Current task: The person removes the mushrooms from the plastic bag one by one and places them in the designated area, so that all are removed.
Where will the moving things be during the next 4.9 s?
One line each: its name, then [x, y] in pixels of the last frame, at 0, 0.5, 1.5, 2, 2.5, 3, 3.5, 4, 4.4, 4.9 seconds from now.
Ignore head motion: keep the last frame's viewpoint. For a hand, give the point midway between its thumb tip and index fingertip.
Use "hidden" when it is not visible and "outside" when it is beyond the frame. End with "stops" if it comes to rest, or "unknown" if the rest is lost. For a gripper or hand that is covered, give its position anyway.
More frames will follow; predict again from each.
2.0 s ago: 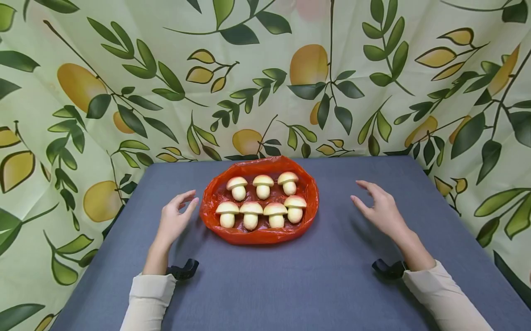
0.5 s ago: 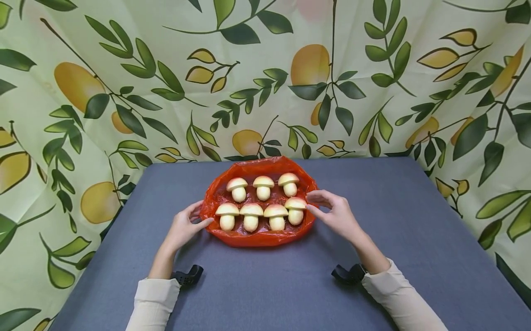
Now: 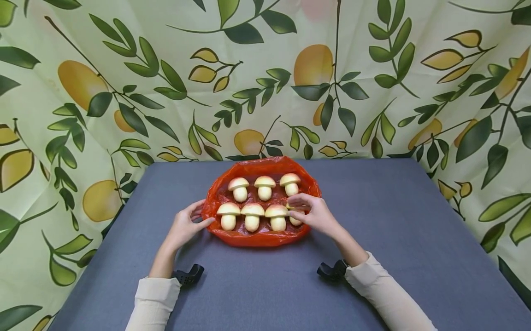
cream mushroom with reddish cap: [295, 212] [295, 212] [296, 210] [296, 210] [297, 209] [300, 203] [308, 198] [319, 192] [326, 186] [333, 183]
right hand: [290, 209] [279, 209] [296, 201] [298, 203] [299, 202] [304, 197] [312, 192] [324, 185] [331, 179] [339, 176]

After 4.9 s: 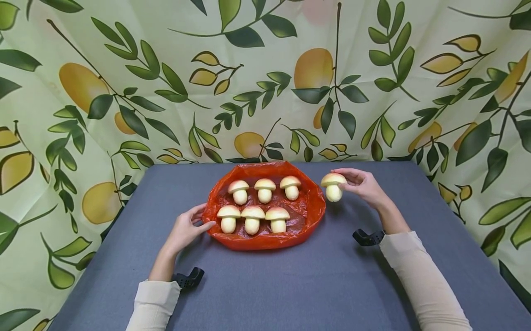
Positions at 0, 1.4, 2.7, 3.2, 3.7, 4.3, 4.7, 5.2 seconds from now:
right hand: [339, 179] [339, 182] [341, 185] [343, 182] [348, 178] [352, 171] [342, 180] [326, 192]

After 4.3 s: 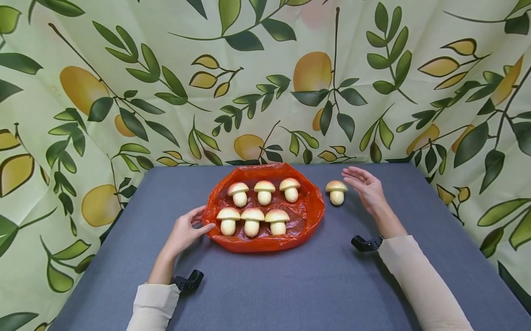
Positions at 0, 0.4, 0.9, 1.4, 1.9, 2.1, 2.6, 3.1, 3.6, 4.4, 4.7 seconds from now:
right hand: [351, 173] [342, 182] [326, 194] [304, 207] [288, 210] [284, 210] [278, 214] [277, 218] [278, 218] [280, 214] [280, 212]

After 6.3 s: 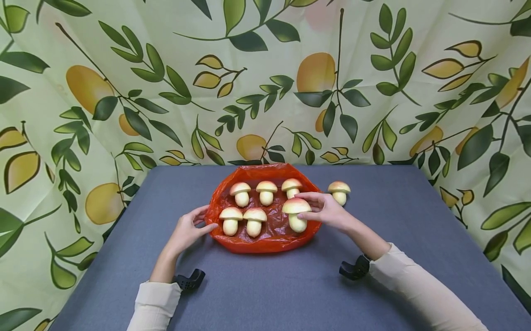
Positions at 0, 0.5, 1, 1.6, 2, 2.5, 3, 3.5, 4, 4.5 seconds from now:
cream mushroom with reddish cap: [296, 214] [308, 211] [320, 208] [334, 204] [341, 202] [350, 198] [357, 193] [363, 192] stops
right hand: [299, 207] [311, 205] [324, 202] [339, 196] [348, 195] [354, 192] [363, 188] [369, 187] [374, 185] [374, 187]

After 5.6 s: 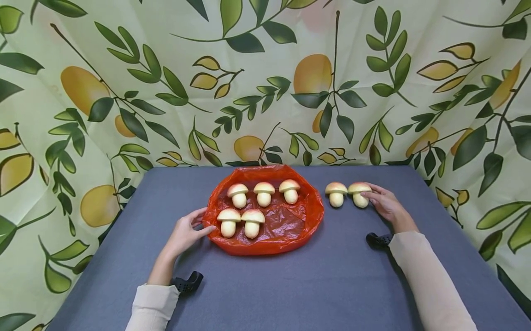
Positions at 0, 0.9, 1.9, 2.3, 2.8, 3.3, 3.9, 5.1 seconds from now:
right hand: [368, 189] [382, 184] [351, 193] [333, 205] [309, 216] [287, 221] [270, 220] [256, 218]

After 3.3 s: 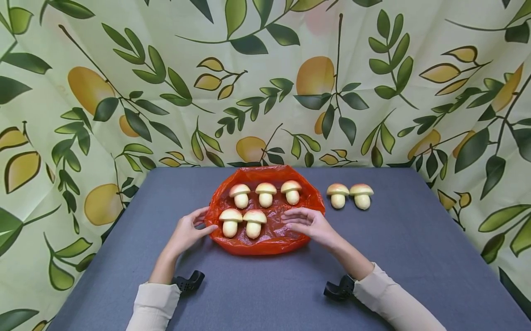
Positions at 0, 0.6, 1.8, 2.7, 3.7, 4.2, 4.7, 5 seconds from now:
cream mushroom with reddish cap: [255, 223] [255, 223] [254, 223] [255, 222] [267, 220] [276, 221] [282, 221] [288, 220]
right hand: [289, 221] [272, 220] [258, 218] [260, 217] [271, 214] [279, 215] [287, 215] [293, 215]

